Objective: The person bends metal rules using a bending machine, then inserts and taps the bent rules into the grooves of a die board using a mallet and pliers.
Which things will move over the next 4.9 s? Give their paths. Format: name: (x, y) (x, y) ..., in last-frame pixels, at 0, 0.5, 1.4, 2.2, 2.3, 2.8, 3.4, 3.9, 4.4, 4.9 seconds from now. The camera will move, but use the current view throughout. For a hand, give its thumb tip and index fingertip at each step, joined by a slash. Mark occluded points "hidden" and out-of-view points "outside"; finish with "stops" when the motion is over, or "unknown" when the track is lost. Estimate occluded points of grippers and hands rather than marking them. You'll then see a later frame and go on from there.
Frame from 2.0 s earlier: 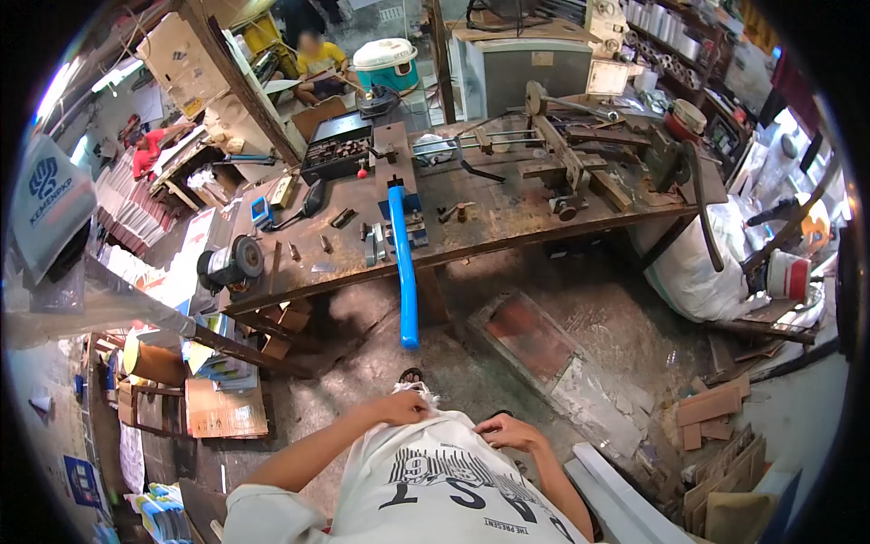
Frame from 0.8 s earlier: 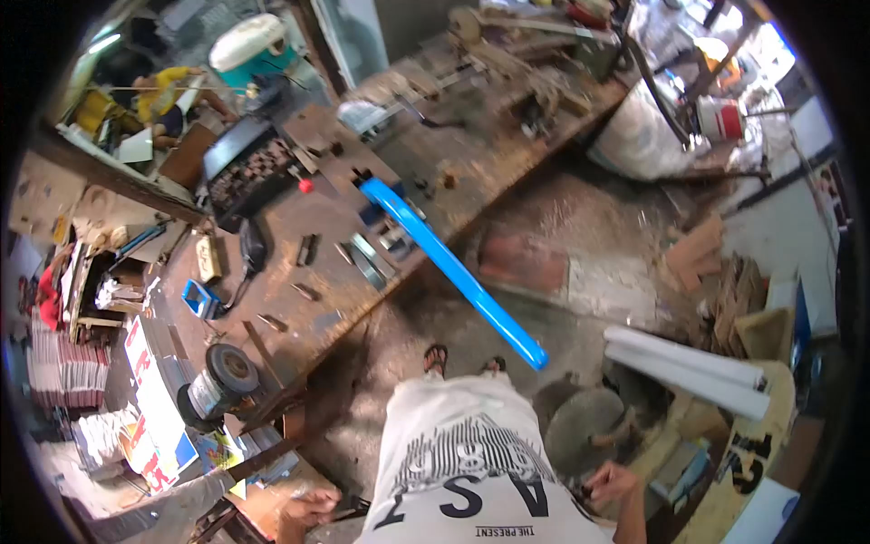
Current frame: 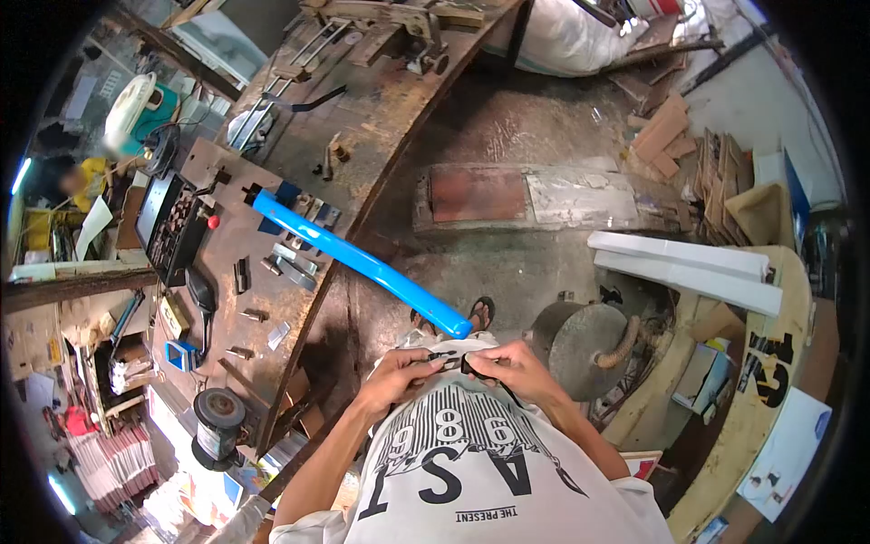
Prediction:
bent steel rule strip: (295, 106) (295, 106) (295, 106) (242, 110) (251, 133) (426, 332) (528, 511) (520, 511) stops
left hand: (440, 359)/(443, 374) (458, 357)/(460, 374) (319, 294)/(310, 292) (140, 199)/(135, 151) (158, 170)/(155, 93) (409, 327)/(435, 350) (527, 508)/(533, 518) (523, 504)/(526, 514) stops
right hand: (472, 361)/(464, 365) (479, 361)/(472, 355) (444, 185)/(455, 181) (241, 118)/(248, 114) (250, 137)/(252, 134) (491, 434)/(492, 440) outside/(424, 543) outside outside outside

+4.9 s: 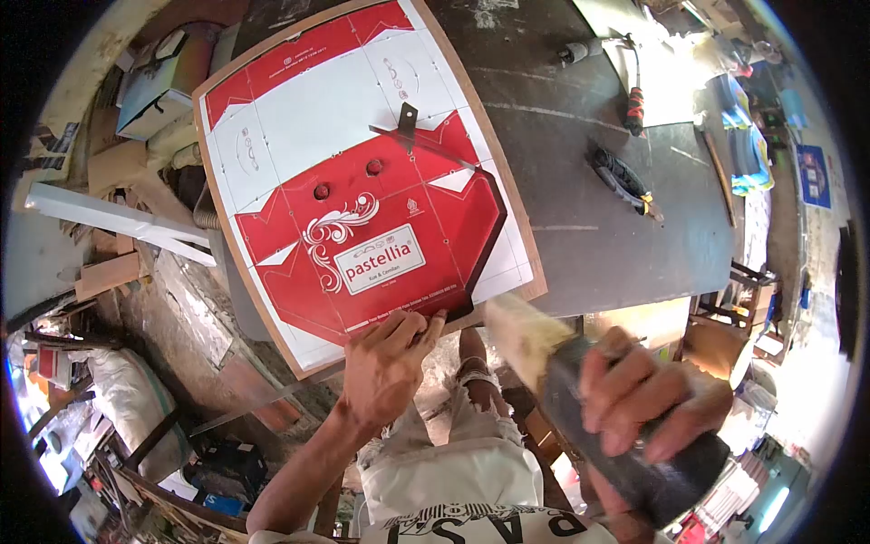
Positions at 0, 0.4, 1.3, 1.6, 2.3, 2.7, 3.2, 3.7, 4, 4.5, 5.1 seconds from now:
bent steel rule strip: (455, 311) (449, 313) (468, 268) (444, 312) (418, 331) (504, 427) hidden outside outside outside outside
black block mallet with pale tip: (605, 408) (560, 390) (649, 188) (615, 196) (615, 196) (615, 196) (615, 196) hidden hidden hidden hidden
left hand: (414, 351)/(439, 315) (412, 353)/(440, 313) (464, 195)/(467, 151) (396, 352)/(389, 323) (419, 368)/(377, 322) (444, 358)/(446, 333) outside outside outside outside outside
right hand: (607, 506)/(641, 444) (536, 489)/(553, 451) (611, 158)/(634, 148) (529, 258)/(508, 221) (493, 246)/(488, 237) (542, 349)/(511, 314) outside outside outside outside outside

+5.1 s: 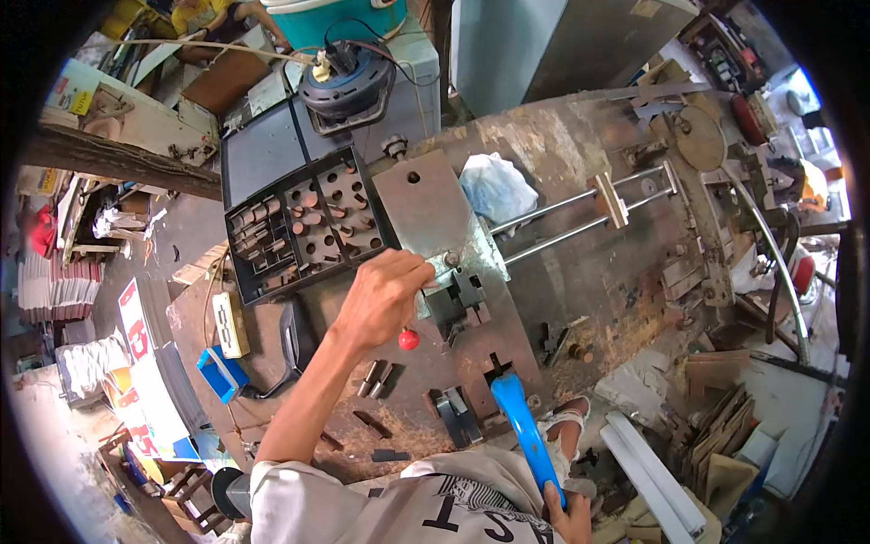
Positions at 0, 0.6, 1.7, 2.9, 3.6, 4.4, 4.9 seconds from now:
bent steel rule strip: (438, 277) (443, 269) (447, 262) (467, 283) outside outside outside
blue bending machine lever: (527, 435) (525, 443) (524, 441) (522, 431) outside outside hidden
left hand: (412, 286)/(423, 279) (415, 279)/(427, 273) (412, 273)/(427, 265) (412, 324)/(421, 316) outside outside outside
right hand: (546, 502)/(553, 493) (532, 490)/(546, 489) (533, 492)/(549, 486) (539, 481)/(549, 475) outside outside outside

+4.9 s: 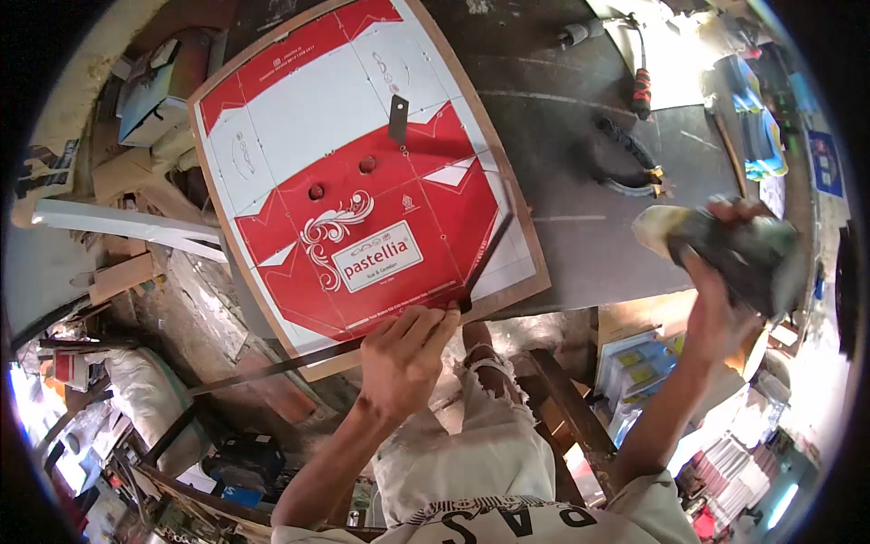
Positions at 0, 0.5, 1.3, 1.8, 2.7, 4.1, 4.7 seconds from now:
bent steel rule strip: (459, 305) (467, 302) (453, 312) (452, 313) (461, 293) (388, 318) (417, 297)
black block mallet with pale tip: (720, 252) (610, 388) (569, 383) (573, 406) (605, 312) (633, 222) (633, 222)
cutting pliers with black and red wrapped handles: (621, 52) (621, 52) (621, 52) (621, 52) (621, 52) (615, 61) (432, 201)
left hand: (433, 345)/(450, 308) (444, 338)/(451, 304) (414, 351)/(429, 313) (414, 350)/(431, 311) (408, 174)/(443, 155) (368, 342)/(364, 318) (410, 316)/(397, 304)
right hand: (685, 256)/(732, 201) (598, 482)/(628, 406) (594, 454)/(571, 388) (531, 516)/(561, 436) (674, 298)/(668, 316) (604, 58)/(571, 29) (458, 252)/outside

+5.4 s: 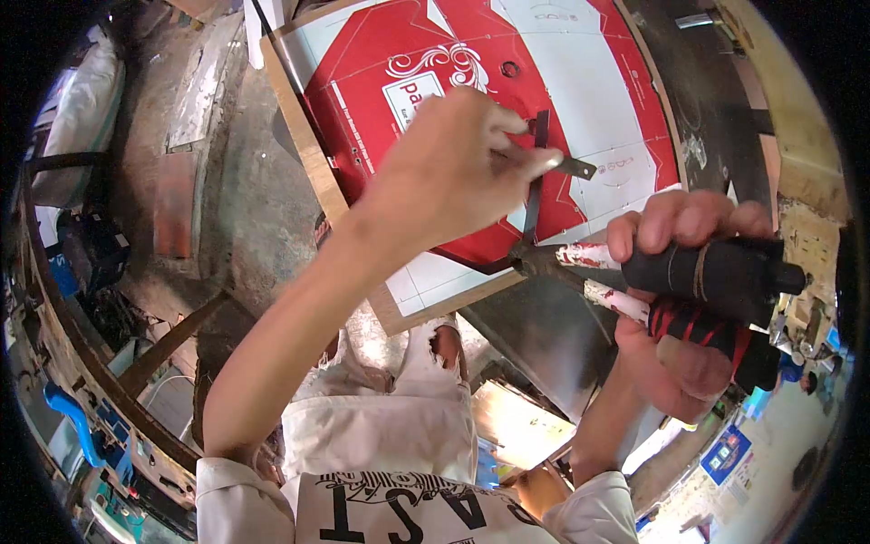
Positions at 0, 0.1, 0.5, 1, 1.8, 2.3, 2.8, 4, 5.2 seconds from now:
bent steel rule strip: (455, 258) (463, 262) (388, 230) (480, 261) (354, 237) (383, 259) (326, 331) (177, 529) (177, 533)
cutting pliers with black and red wrapped handles: (659, 292) (658, 294) (664, 308) (699, 352) (670, 327) (659, 318) (659, 318) hidden hidden
blue bending machine lever: (72, 419) (72, 419) (72, 419) (72, 419) (72, 419) (72, 419) (72, 419) (98, 421) (90, 477)
left hand: (553, 165)/(521, 136) (572, 170)/(531, 142) (563, 182)/(562, 163) (591, 188)/(565, 141) (309, 41)/(265, 62) (268, 48)/(264, 48) (172, 40)/(161, 15) (168, 532)/(171, 537) (128, 514)/(133, 519)
right hand: (661, 395)/(748, 215) (660, 393)/(735, 241) (676, 365)/(706, 310) (744, 456)/(816, 360) (633, 275)/(670, 211) (544, 282)/(539, 277) (575, 315)/(568, 306) (78, 435)/(77, 406) (110, 488)/(107, 483)

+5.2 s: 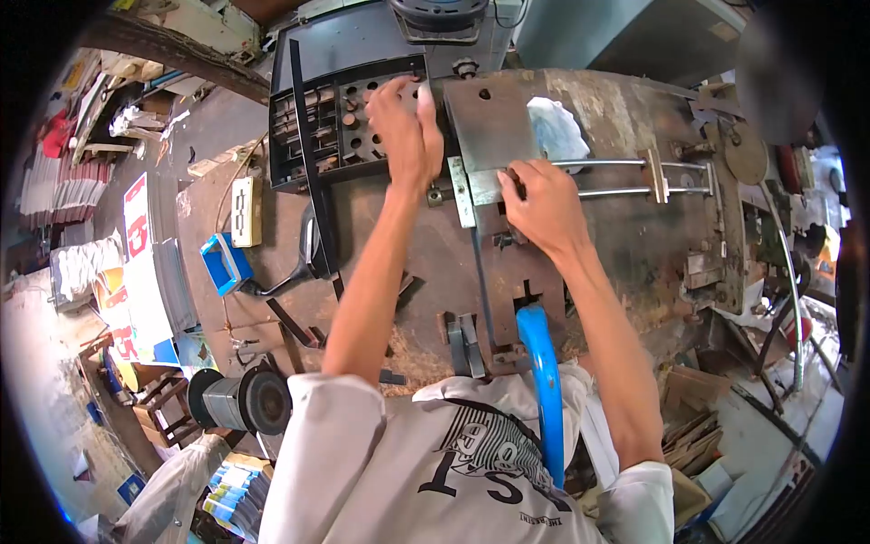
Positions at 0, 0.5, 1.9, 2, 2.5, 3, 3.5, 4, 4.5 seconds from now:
bent steel rule strip: (321, 224) (321, 224) (321, 224) (321, 224) (321, 224) (343, 259) (425, 319) (505, 175) (523, 169)
blue bending machine lever: (546, 388) (546, 388) (546, 388) (546, 388) (546, 388) (544, 401) (546, 398) (545, 378) (545, 368)
small lever with red ball knob: (442, 170) (442, 170) (419, 149) (417, 150) (446, 246) stops
left hand: (426, 94)/(406, 84) (430, 303)/(407, 284) (431, 132)/(424, 136) (431, 147)/(424, 155) (347, 356)/(315, 307) (289, 343)/(296, 333) (347, 407)/(361, 386) (443, 233)/(459, 213) (459, 192)/(482, 178)
right hand: (504, 178)/(514, 176) (636, 265)/(639, 262) (614, 299)/(627, 274) (606, 300)/(617, 277) (576, 375)/(571, 383) (570, 399)/(535, 421) (543, 432)/(535, 435) (545, 425)/(538, 439) (543, 425)/(542, 436)

